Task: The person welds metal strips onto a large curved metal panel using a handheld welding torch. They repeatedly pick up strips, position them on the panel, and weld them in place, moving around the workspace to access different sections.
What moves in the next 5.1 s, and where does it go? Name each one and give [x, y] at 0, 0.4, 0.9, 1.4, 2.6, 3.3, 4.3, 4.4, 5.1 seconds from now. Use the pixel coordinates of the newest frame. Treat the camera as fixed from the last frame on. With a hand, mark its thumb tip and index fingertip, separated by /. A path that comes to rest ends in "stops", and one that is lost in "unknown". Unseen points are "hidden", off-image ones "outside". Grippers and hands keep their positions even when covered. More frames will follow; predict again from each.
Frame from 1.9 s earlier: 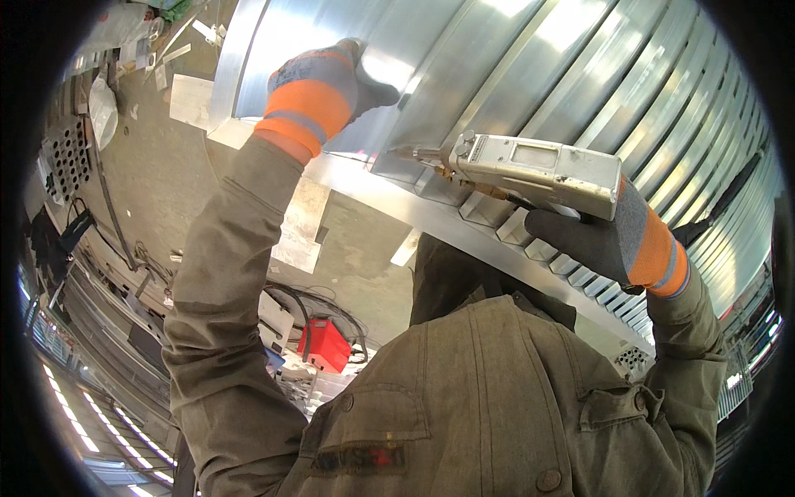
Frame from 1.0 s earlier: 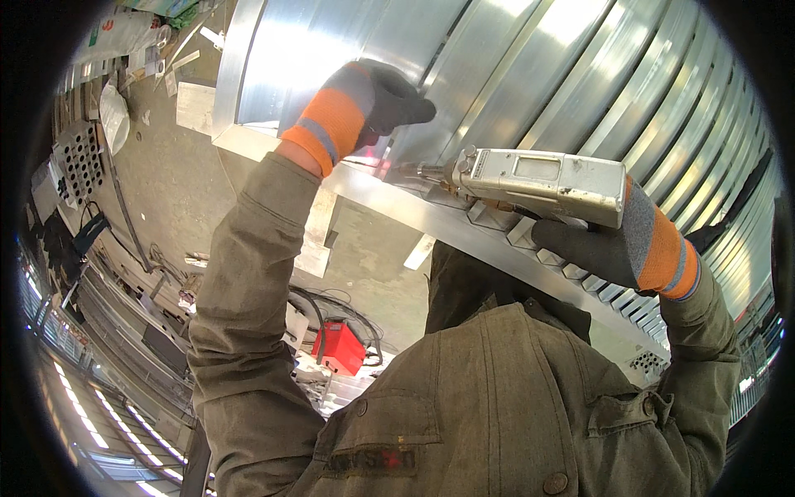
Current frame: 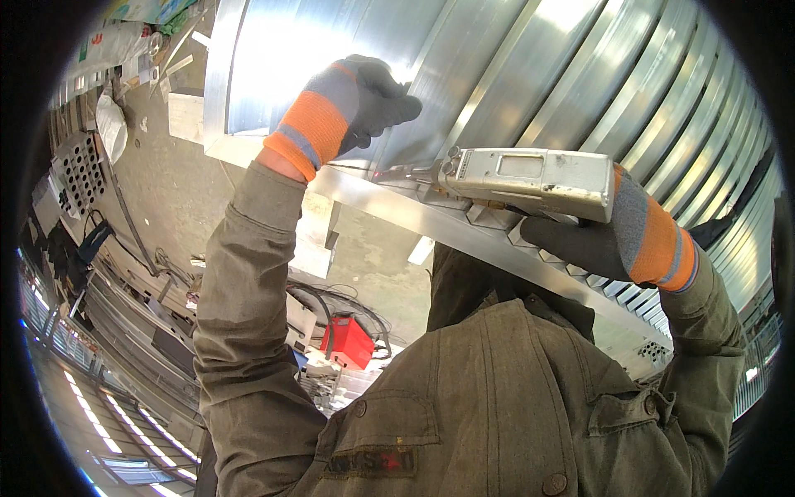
silver handheld welding torch: [520, 178] [509, 180] [503, 183] [504, 184] [518, 188] [495, 170] [503, 162] stops
left hand: [417, 108]/[389, 110] [425, 102]/[395, 107] [425, 102]/[396, 107] [416, 103]/[390, 107] [410, 94]/[386, 113] [366, 100]/[369, 103] [470, 230]/[465, 235] [471, 230]/[465, 234] [474, 233]/[470, 224]
right hand: [534, 229]/[516, 188] [524, 233]/[505, 189] [517, 233]/[502, 195] [521, 231]/[502, 203] [530, 232]/[524, 208] [521, 230]/[505, 187] [522, 217]/[501, 167] stops

